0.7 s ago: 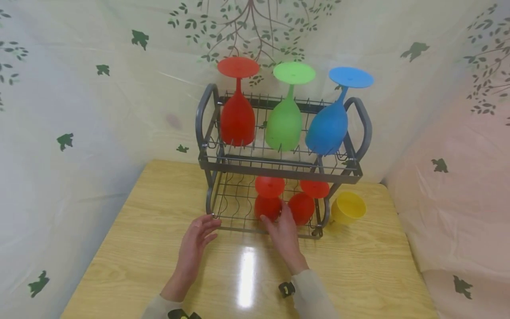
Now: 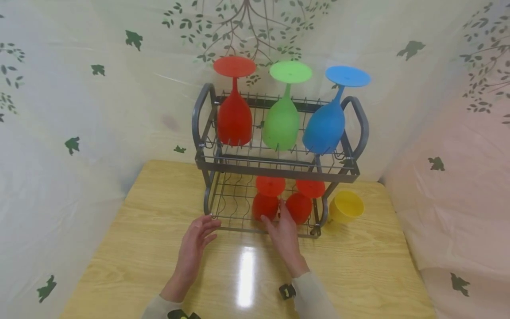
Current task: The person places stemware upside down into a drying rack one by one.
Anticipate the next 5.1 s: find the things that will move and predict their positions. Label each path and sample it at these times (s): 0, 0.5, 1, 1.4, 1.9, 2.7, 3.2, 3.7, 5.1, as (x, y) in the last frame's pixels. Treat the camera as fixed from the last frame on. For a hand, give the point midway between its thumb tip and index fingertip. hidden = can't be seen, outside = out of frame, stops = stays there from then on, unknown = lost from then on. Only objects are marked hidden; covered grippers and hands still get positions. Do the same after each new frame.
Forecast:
yellow plastic wine glass: (343, 208) (343, 208) (343, 208) (343, 208) (343, 208) (343, 208) (345, 209) (347, 210) (332, 233)
left hand: (207, 219) (210, 218) (214, 219) (215, 220) (216, 220) (217, 223) (218, 223) (219, 224) (242, 236)
right hand: (270, 207) (278, 216) (300, 222) (330, 224) (357, 223) (354, 216) (347, 214) (349, 214) (334, 235)

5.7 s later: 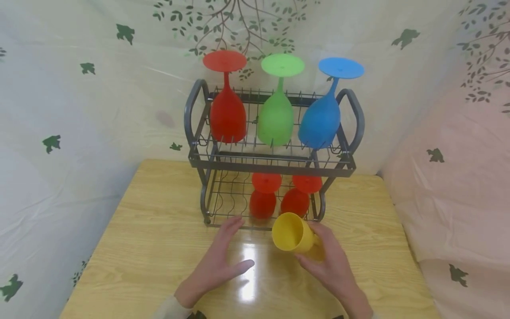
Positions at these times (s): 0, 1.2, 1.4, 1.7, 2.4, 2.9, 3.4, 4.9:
yellow plastic wine glass: (298, 236) (277, 249) (277, 250) (277, 251) (273, 244) (268, 240) stops
left hand: (250, 241) (265, 250) (264, 251) (263, 251) (247, 243) (240, 235) stops
right hand: (303, 241) (276, 255) (275, 257) (275, 257) (305, 241) (312, 234) (296, 242) (276, 242)

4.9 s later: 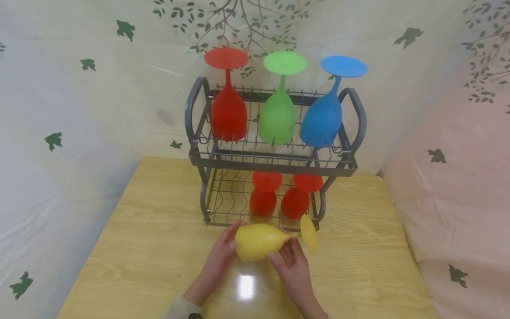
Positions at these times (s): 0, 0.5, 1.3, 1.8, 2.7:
yellow plastic wine glass: (271, 240) (265, 233) (239, 212) (233, 202) (227, 197)
left hand: (241, 231) (220, 230) (201, 228) stops
right hand: (276, 241) (267, 236) (240, 214) (235, 202) (229, 199)

